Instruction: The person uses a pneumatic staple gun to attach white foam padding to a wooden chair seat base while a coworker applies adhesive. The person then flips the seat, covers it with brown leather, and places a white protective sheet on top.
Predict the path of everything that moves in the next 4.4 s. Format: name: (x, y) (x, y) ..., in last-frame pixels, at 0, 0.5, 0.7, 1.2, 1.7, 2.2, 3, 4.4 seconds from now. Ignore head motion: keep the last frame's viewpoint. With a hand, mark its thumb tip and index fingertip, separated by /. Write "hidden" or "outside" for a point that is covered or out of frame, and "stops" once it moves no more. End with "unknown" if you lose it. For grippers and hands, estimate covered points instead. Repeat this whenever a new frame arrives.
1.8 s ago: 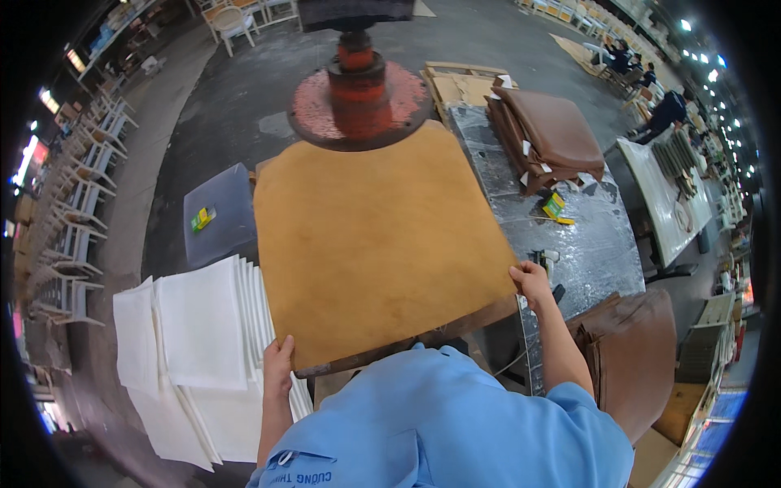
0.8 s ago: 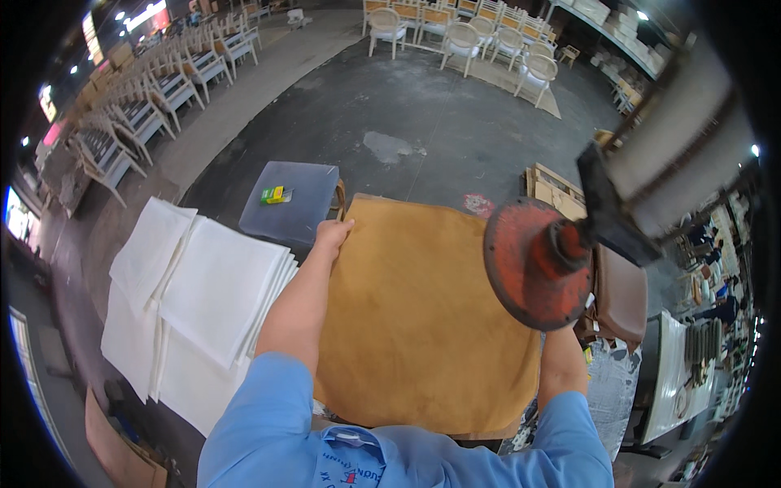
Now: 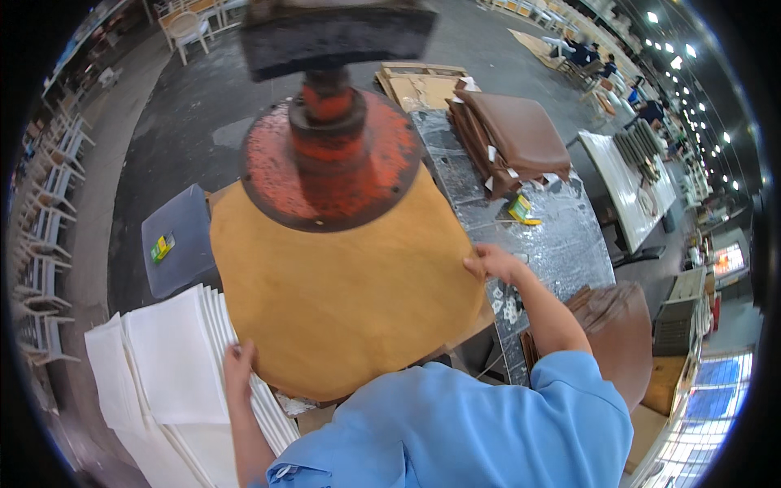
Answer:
tan-backed leather seat cover: (345, 278) (349, 268) (343, 273) (339, 265) (314, 263) stops
wooden seat base with white foam padding: (173, 356) (173, 356) (173, 356) (173, 356) (173, 356) (173, 356) (177, 354) (134, 344)
left hand: (250, 336)/(245, 338) (277, 372)/(275, 361) (265, 374)/(258, 369) (296, 330)/(268, 319) (294, 329)/(269, 315) (239, 372)/(215, 368) (209, 379)/(195, 370) (146, 383)/(120, 374)
right hand: (460, 260)/(459, 259) (478, 283)/(475, 282) (476, 280)/(475, 281) (425, 195)/(433, 171) (343, 331)/(323, 292) (338, 377)/(322, 335) (355, 381)/(338, 341) (352, 381)/(335, 345)

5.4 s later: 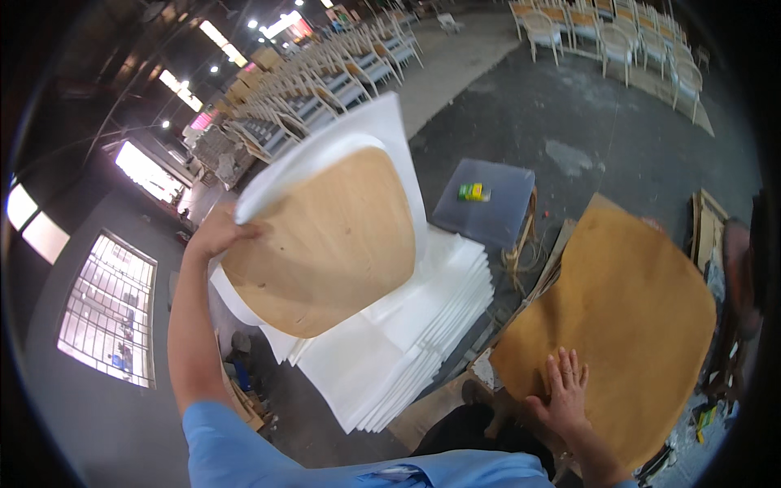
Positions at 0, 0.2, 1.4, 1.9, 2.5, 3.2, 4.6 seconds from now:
wooden seat base with white foam padding: (323, 242) (333, 267) (231, 151) (481, 270) (660, 291) (641, 324) (624, 346)
left hand: (260, 235)/(257, 217) (261, 269)/(261, 251) (312, 245)/(335, 230) (380, 270)/(403, 268) (540, 233)/(566, 238) (542, 294)/(555, 293) (531, 246)/(529, 251)
right hand: (528, 399)/(549, 356) (488, 360)/(521, 283) unknown

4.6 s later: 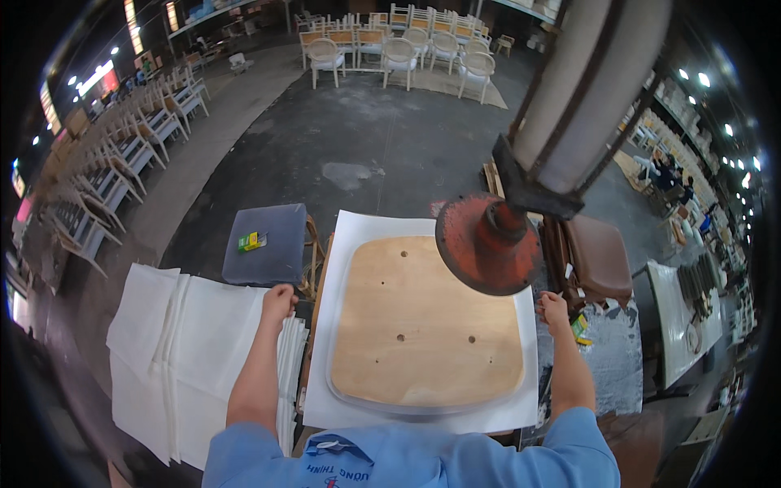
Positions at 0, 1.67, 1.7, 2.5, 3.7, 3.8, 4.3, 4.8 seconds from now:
tan-backed leather seat cover: hidden (318, 313) (315, 314) (318, 291) hidden hidden hidden hidden
left hand: (295, 282)/(298, 287) (318, 346)/(317, 346) (313, 366)/(312, 367) (312, 344)/(311, 340) (305, 373)/(311, 368) (305, 371)/(314, 365) (316, 366)/(323, 363) (316, 378)/(323, 370)
right hand: (540, 291)/(535, 290) (539, 307)/(538, 307) (536, 317)/(534, 317) (516, 380)/(514, 378) (512, 378)/(511, 367) (516, 376)/(514, 368) (512, 384)/(515, 382) (513, 386)/(514, 379)

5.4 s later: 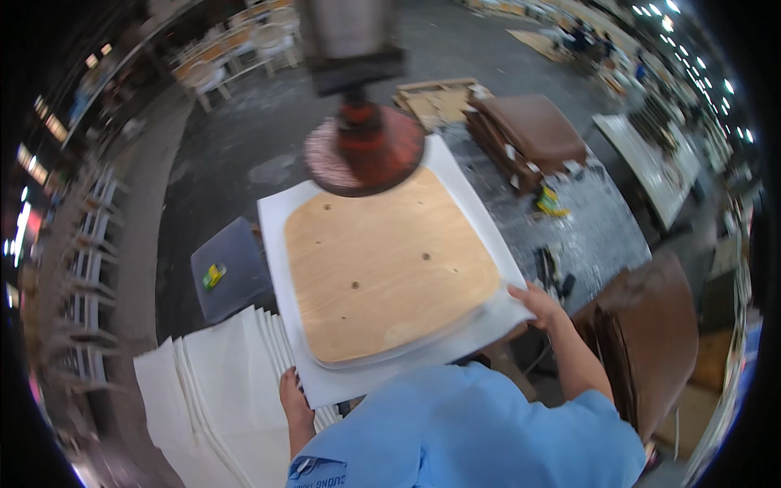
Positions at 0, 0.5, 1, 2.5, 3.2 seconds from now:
tan-backed leather seat cover: hidden (483, 321) hidden (363, 171) (367, 168)
left hand: (290, 366)/(295, 361) (295, 356)/(310, 351) (287, 326)/(294, 323) (344, 190)/(348, 185) (346, 176)/(346, 172)
right hand: (507, 287)/(502, 282) (499, 279)/(502, 270) (505, 280)/(500, 284) (344, 193)/(352, 181) (344, 194)/(358, 187)

